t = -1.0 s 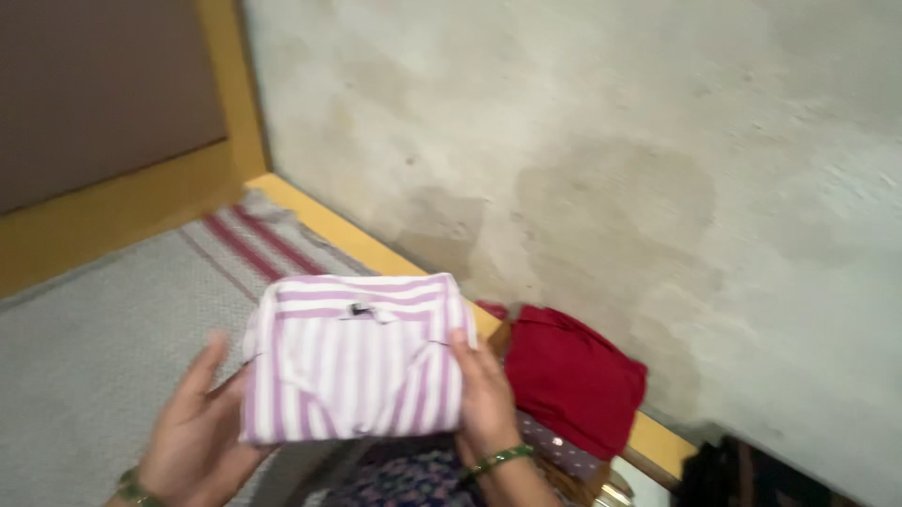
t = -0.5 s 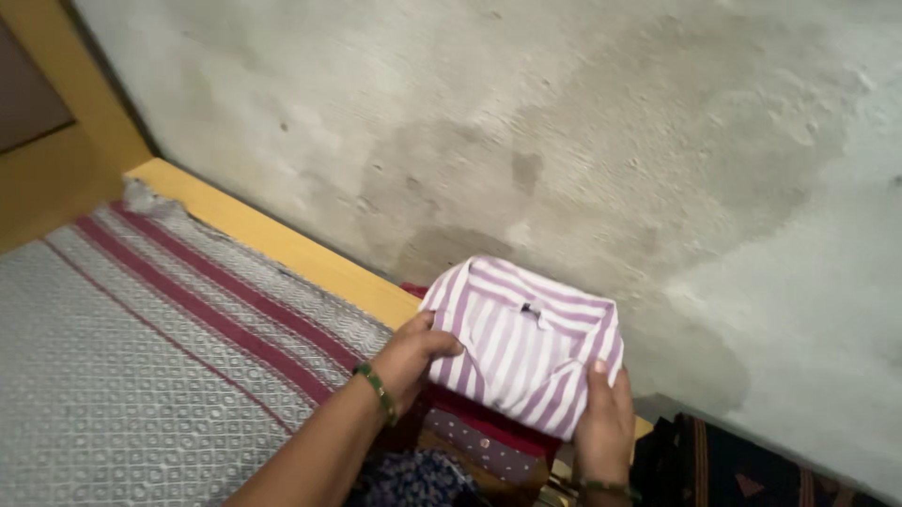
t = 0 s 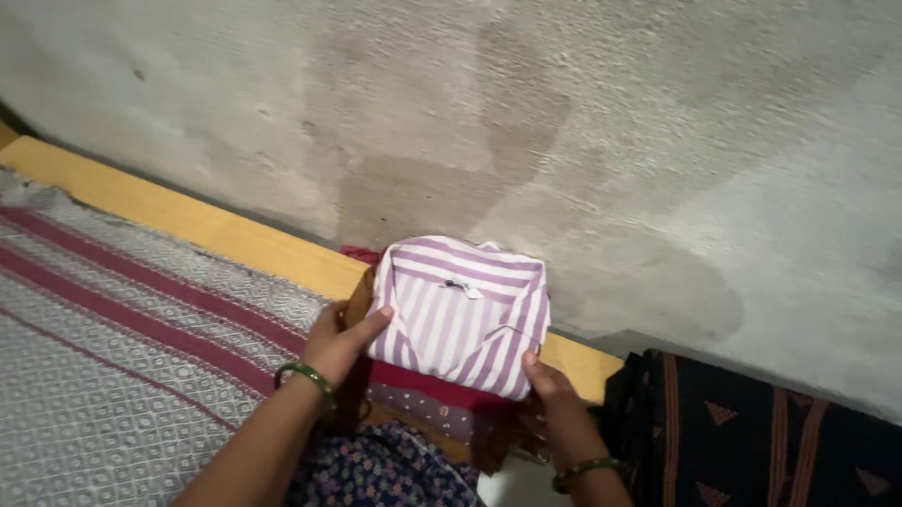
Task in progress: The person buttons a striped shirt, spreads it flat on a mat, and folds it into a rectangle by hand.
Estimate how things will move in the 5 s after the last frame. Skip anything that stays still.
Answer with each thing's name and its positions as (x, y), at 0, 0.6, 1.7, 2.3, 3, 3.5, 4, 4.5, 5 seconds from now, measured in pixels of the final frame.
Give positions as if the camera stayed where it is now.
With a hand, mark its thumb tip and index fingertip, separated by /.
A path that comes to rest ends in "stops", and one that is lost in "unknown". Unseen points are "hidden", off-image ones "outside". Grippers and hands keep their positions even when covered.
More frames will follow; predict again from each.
folded purple and white striped shirt: (457, 318) (463, 337) outside outside outside hidden hidden hidden hidden
stack of folded red, dotted and brown clothes: (430, 397) (449, 429) outside outside outside hidden hidden hidden hidden
left hand: (388, 315)/(342, 299) (396, 322)/(391, 313) outside/(538, 452) outside outside outside unknown
right hand: (534, 354)/(520, 363) (511, 369)/(501, 359) outside outside outside outside/(469, 450) outside unknown

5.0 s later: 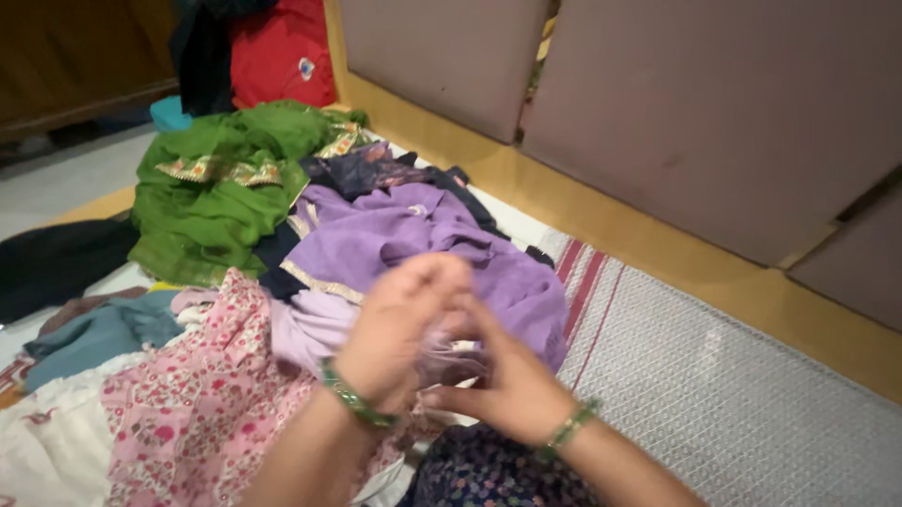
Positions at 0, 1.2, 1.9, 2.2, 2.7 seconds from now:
pale lilac garment: (338, 338) outside (720, 375) (691, 380) (693, 367)
left hand: (449, 280)/(457, 279) outside (623, 333)/(620, 314) (657, 479)/(646, 444) (646, 419)/(641, 415)
right hand: (437, 401)/(441, 331) outside outside outside outside

